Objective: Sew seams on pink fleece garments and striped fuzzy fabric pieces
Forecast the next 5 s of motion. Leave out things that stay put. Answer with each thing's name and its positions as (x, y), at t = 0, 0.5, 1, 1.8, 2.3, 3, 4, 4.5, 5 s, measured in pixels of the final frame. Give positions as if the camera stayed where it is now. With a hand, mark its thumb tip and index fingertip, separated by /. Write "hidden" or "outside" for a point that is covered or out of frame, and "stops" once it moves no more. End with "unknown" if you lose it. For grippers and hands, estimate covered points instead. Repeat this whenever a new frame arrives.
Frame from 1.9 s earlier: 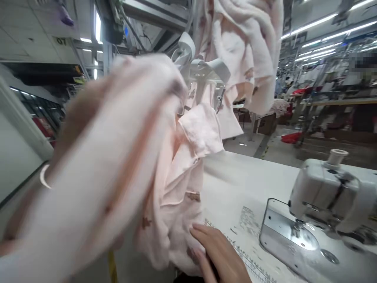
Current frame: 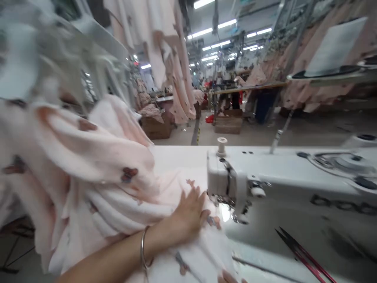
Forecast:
pink fleece garment with bear print: (118, 189) (132, 198) (119, 195) (119, 195) (124, 201) (129, 205) (126, 205) (127, 205) (130, 200)
small white printed label: hidden hidden (211, 269) (213, 251) (217, 227) (214, 232) (214, 233) (215, 233) (213, 215)
left hand: (210, 208)/(211, 193) (139, 116)/(140, 115) outside (212, 241)/(207, 243) (216, 222)/(211, 226) (213, 227)/(210, 232) (205, 265)/(218, 241) (204, 263)/(219, 242) (201, 245)/(213, 225)

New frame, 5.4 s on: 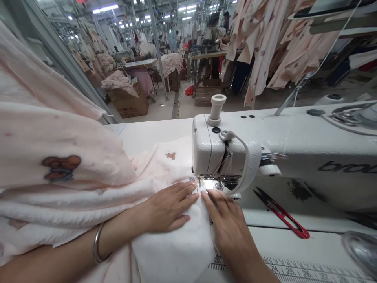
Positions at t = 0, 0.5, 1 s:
left hand: (189, 219)/(201, 196) (190, 212)/(200, 194) (191, 202)/(199, 189)

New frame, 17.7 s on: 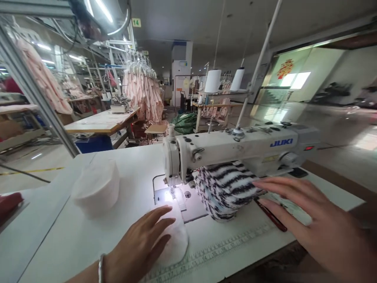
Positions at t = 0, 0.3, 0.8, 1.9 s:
white oval fabric piece: (172, 236) (171, 225) stops
black and white striped fuzzy fabric piece: (231, 182) (230, 182) (226, 183) (238, 226)
left hand: (166, 238)/(176, 223) (203, 264)/(219, 267) (230, 223)/(245, 208) (241, 234)/(251, 256)
right hand: (263, 203)/(254, 190) (250, 173)/(246, 178) (244, 188)/(241, 191) (270, 266)/(264, 264)

